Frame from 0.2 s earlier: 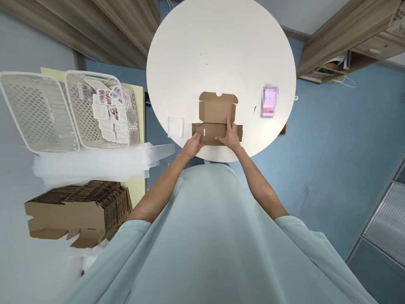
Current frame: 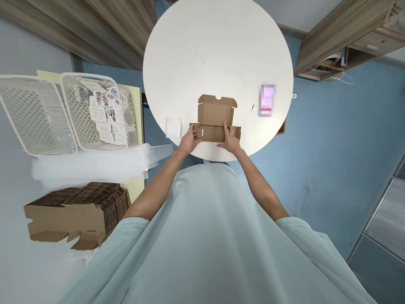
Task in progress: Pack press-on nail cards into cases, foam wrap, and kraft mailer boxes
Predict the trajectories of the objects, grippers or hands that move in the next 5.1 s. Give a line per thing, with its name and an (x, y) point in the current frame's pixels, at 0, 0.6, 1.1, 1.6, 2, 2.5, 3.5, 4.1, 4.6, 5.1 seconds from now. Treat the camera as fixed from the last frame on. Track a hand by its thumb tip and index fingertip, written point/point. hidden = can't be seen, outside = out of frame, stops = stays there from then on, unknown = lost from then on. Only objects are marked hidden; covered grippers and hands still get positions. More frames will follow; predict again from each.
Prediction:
left hand: (201, 141)/(196, 125) (198, 137)/(202, 131) (192, 136)/(191, 131) (205, 136)/(201, 135) (204, 135)/(202, 136) (203, 135)/(202, 135) (201, 135)/(202, 135) (201, 136)/(203, 135) (202, 137)/(204, 136) (186, 129)/(184, 128)
right hand: (214, 146)/(225, 119) (218, 145)/(225, 118) (217, 143)/(224, 118) (217, 144)/(224, 118) (215, 144)/(222, 118) (217, 144)/(222, 118) (238, 137)/(238, 139) (227, 135)/(228, 136) (229, 136)/(227, 137) (231, 135)/(234, 141)

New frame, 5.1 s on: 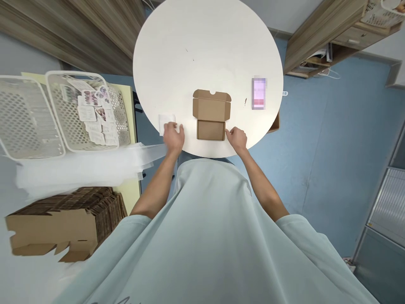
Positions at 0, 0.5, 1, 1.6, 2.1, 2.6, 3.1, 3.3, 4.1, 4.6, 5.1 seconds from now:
kraft mailer box: (211, 117) (211, 117) (211, 117) (211, 117) (211, 117) (211, 117) (212, 119) (213, 118) (215, 128) (215, 130) (215, 134)
white foam-wrapped case: (166, 123) (168, 125) (193, 118) (211, 125) (212, 132) (213, 134) (211, 133) (211, 133) hidden hidden hidden
left hand: (180, 126)/(178, 125) (172, 130)/(161, 125) (190, 120)/(184, 113) (205, 124)/(201, 119) (205, 133)/(207, 129) (204, 128)/(204, 125) (200, 107)/(191, 100) (202, 109)/(192, 98) (205, 130)/(202, 117) (199, 139)/(203, 132) (202, 146)/(205, 141)
right hand: (226, 129)/(229, 135) (229, 135)/(231, 140) (218, 123)/(220, 118) (217, 125)/(218, 125) (218, 133)/(218, 135) (220, 128)/(221, 131) (225, 109)/(230, 105) (224, 107)/(229, 102) (230, 135)/(226, 122) (228, 142)/(227, 135) (225, 146)/(223, 143)

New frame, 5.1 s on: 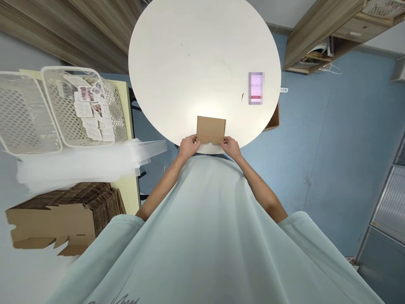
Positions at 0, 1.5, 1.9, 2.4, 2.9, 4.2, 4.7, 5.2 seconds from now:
kraft mailer box: (211, 130) (212, 132) (211, 132) (212, 134) (214, 131) (229, 159) (263, 163) (306, 144)
left hand: (198, 142)/(202, 137) (198, 132)/(198, 133) (200, 133)/(197, 127) (200, 134)/(198, 131) (200, 137)/(199, 131) (214, 162)/(211, 156) (247, 169)/(239, 161) (289, 149)/(277, 145)
right hand: (221, 142)/(220, 139) (225, 130)/(223, 133) (224, 131)/(223, 126) (224, 133)/(222, 130) (224, 136)/(224, 130) (243, 164)/(243, 160) (273, 170)/(269, 159) (315, 150)/(303, 146)

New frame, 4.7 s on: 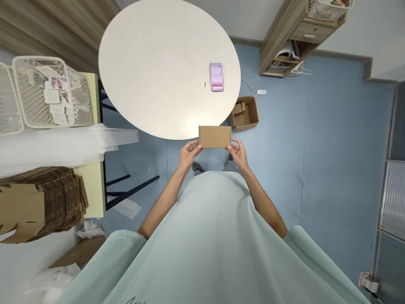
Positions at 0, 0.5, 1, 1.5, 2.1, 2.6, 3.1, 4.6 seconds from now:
kraft mailer box: (215, 137) (259, 121) (265, 107) (268, 89) (253, 98) (244, 104) stops
left hand: (202, 145)/(199, 142) (248, 127)/(240, 128) (251, 112)/(246, 113) (261, 105)/(257, 104) (249, 104)/(247, 105) (242, 105)/(242, 105) (244, 105)/(242, 106) (247, 112)/(243, 102)
right hand: (228, 145)/(230, 139) (273, 127)/(267, 127) (274, 115)/(270, 118) (269, 97)/(271, 101) (251, 104)/(254, 103) (243, 109)/(245, 108) (243, 108)/(243, 109) (273, 94)/(266, 99)

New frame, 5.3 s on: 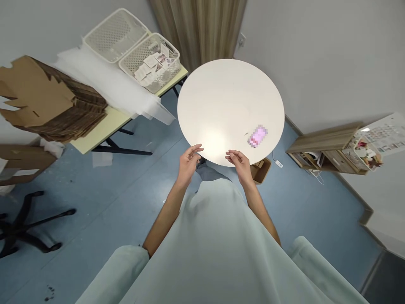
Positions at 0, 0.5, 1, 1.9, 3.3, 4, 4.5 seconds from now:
left hand: (199, 156)/(202, 145) (165, 112)/(168, 104) (138, 83)/(145, 78) (147, 69)/(149, 73) (166, 64)/(178, 69) (167, 61)/(171, 69) (155, 47)/(177, 71)
right hand: (231, 152)/(228, 152) (201, 112)/(202, 117) (182, 93)/(186, 101) (160, 80)/(168, 91) (167, 77)/(174, 92) (170, 70)/(178, 90) (165, 70)/(171, 89)

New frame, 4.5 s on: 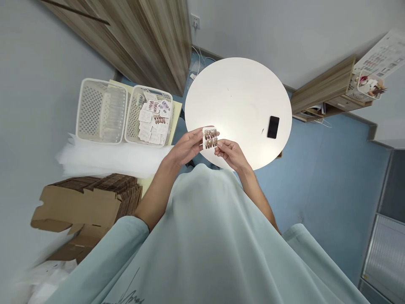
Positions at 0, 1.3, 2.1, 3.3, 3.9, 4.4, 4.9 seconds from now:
card of brown press-on nails: (211, 138) (214, 141) (220, 144) (206, 134) (200, 135) (198, 133) (191, 133)
left hand: (207, 132)/(216, 131) (209, 138)/(204, 140) (212, 150)/(214, 151) (202, 132)/(198, 125) (197, 137)/(196, 133) (183, 137)/(184, 131) (126, 132)/(125, 125)
right hand: (217, 142)/(216, 147) (223, 142)/(223, 143) (225, 138)/(223, 138) (212, 134)/(214, 140) (205, 137)/(206, 141) (204, 136)/(204, 139) (165, 126)/(166, 127)

